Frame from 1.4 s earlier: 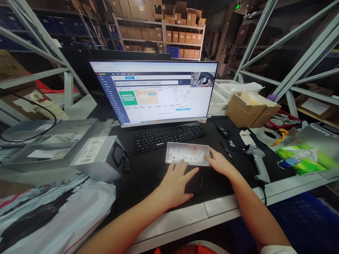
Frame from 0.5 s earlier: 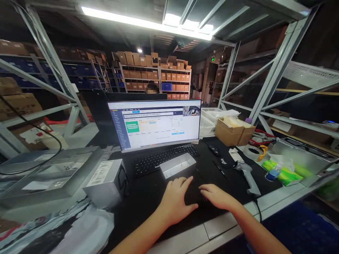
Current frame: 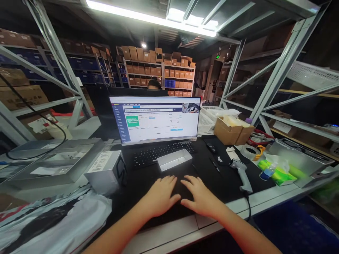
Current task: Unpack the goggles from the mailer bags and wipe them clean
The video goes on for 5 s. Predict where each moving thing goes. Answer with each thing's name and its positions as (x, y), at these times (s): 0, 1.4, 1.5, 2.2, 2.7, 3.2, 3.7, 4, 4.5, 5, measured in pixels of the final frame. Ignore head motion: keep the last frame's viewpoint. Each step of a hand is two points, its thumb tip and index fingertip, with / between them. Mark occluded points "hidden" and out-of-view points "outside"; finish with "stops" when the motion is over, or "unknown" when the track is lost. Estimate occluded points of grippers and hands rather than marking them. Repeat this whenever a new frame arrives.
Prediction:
black glasses case: (179, 189) (164, 190) (168, 191) (174, 195) (168, 204) (167, 206) (169, 195) (168, 189) (179, 197) (180, 152)
grey drawstring pouch: hidden hidden (161, 195) (161, 195) (169, 206) (172, 193) (178, 178) (189, 161) (223, 142) (215, 146)
left hand: (179, 195)/(178, 180) (160, 200)/(155, 210) (150, 202)/(146, 214) (165, 205)/(165, 204) (170, 213)/(163, 195) (169, 218)/(160, 195) (166, 208)/(157, 196) (164, 205)/(150, 186) (172, 218)/(162, 222) (176, 158)/(170, 158)
right hand: (183, 202)/(181, 181) (173, 188)/(177, 195) (185, 180)/(192, 191) (191, 191)/(189, 189) (174, 202)/(177, 207) (183, 185)/(185, 191) (188, 168)/(185, 172) (193, 155)/(189, 155) (225, 146)/(223, 142) (218, 147)/(218, 147)

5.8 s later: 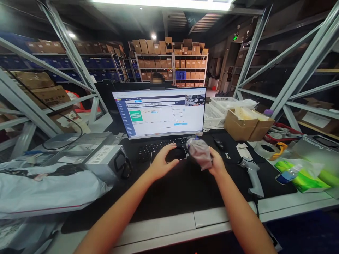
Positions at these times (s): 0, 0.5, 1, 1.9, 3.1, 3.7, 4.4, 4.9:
grey drawstring pouch: (200, 153) (176, 176) (174, 184) (182, 186) (179, 167) (198, 170) (169, 154) (179, 158)
left hand: (176, 161)/(176, 148) (175, 166)/(178, 164) (184, 174)/(178, 173) (180, 164)/(175, 175) (178, 165)/(182, 161) (192, 175)/(189, 175) (164, 144)/(164, 147) (178, 154)/(180, 154)
right hand: (207, 146)/(207, 149) (189, 165)/(187, 159) (184, 173)/(183, 172) (187, 171)/(184, 172) (181, 174)/(178, 166) (214, 152)/(210, 153) (235, 148)/(232, 148) (225, 147)/(224, 149)

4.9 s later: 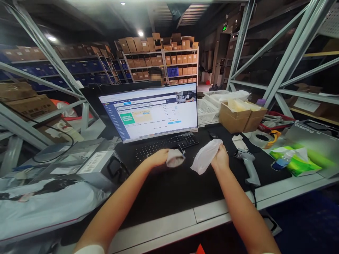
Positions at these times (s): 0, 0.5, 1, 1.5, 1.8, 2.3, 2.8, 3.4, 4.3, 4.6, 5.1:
grey drawstring pouch: (175, 157) (170, 145) stops
white protective sleeve: (206, 156) (197, 165) (174, 170) (168, 173) (167, 171) (174, 163) (160, 161) (169, 149) (157, 157) stops
clear goggles with grey arms: hidden hidden hidden hidden hidden hidden (191, 156) (186, 156) (180, 173) (157, 156) (154, 147)
left hand: (173, 153)/(176, 153) (179, 166)/(177, 155) (167, 185)/(167, 169) (162, 179)/(163, 165) (163, 181)/(161, 163) (157, 169)/(155, 174) (145, 166)/(149, 162) (157, 157)/(160, 156) (173, 184)/(173, 155) (155, 170)/(154, 148) (144, 151)/(151, 148)
right hand: (220, 141)/(219, 143) (208, 146)/(205, 149) (188, 159)/(189, 166) (183, 171)/(180, 165) (182, 170)/(182, 168) (194, 153)/(195, 156) (212, 161)/(209, 157) (206, 158)/(203, 158) (191, 160)/(191, 160) (167, 142)/(168, 147) (163, 142)/(161, 139)

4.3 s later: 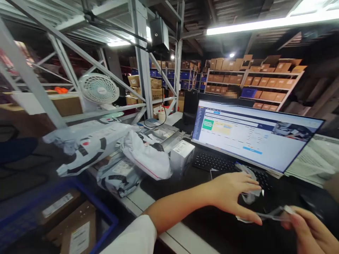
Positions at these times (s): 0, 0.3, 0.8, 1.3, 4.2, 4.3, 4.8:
clear goggles with grey arms: (265, 214) (243, 176) (238, 163) (239, 151) (220, 155) (222, 159) (229, 167)
light grey cleaning cloth: outside outside outside outside (284, 165) (252, 159) (223, 177)
left hand: (259, 223)/(262, 186) (237, 188)/(237, 164) (228, 161)/(229, 161) (217, 147)/(222, 150) (217, 154)/(222, 149) (219, 158)/(226, 154) (227, 167)/(239, 152)
right hand: (289, 210)/(282, 207) (272, 171)/(262, 174) (255, 165)/(249, 160) (283, 183)/(272, 183) (310, 147)/(289, 156) (264, 155)/(258, 161) (237, 173)/(236, 175)

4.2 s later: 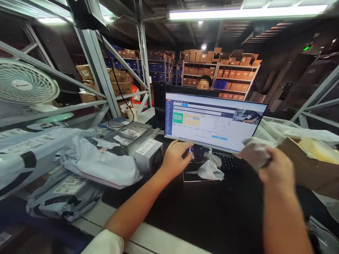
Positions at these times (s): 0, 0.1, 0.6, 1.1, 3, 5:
clear goggles with grey arms: (191, 153) (194, 157) (199, 164) (203, 168) (194, 154) (210, 175)
light grey cleaning cloth: (254, 153) (229, 150) (206, 170) (208, 176) (204, 163) (209, 184)
left hand: (188, 152)/(194, 146) (191, 156)/(197, 151) (198, 164)/(206, 149) (197, 167)/(204, 160) (190, 154)/(189, 150) (205, 168)/(211, 166)
right hand: (267, 137)/(251, 147) (231, 148)/(226, 155) (208, 169)/(207, 171) (212, 174)/(210, 183) (200, 166)/(195, 164) (217, 178)/(212, 180)

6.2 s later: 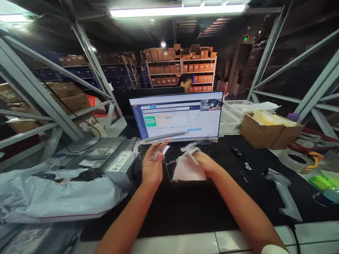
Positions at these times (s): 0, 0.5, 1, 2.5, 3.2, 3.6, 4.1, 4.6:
clear goggles with grey arms: (162, 146) (182, 170) (179, 173) (180, 160) (157, 152) (174, 157) (180, 164) (180, 161)
light grey cleaning cloth: (189, 167) (189, 161) (188, 160) (196, 169) (223, 144) (208, 153) (190, 164) (198, 162)
left hand: (162, 155)/(161, 146) (183, 168)/(174, 164) (181, 168)/(171, 162) (172, 160)/(174, 151) (152, 150)/(152, 142) (164, 156)/(170, 148) (178, 165)/(181, 155) (174, 163)/(173, 151)
right hand: (184, 157)/(181, 161) (187, 156)/(186, 156) (184, 157)/(183, 158) (191, 161)/(192, 165) (225, 139)/(220, 149) unknown

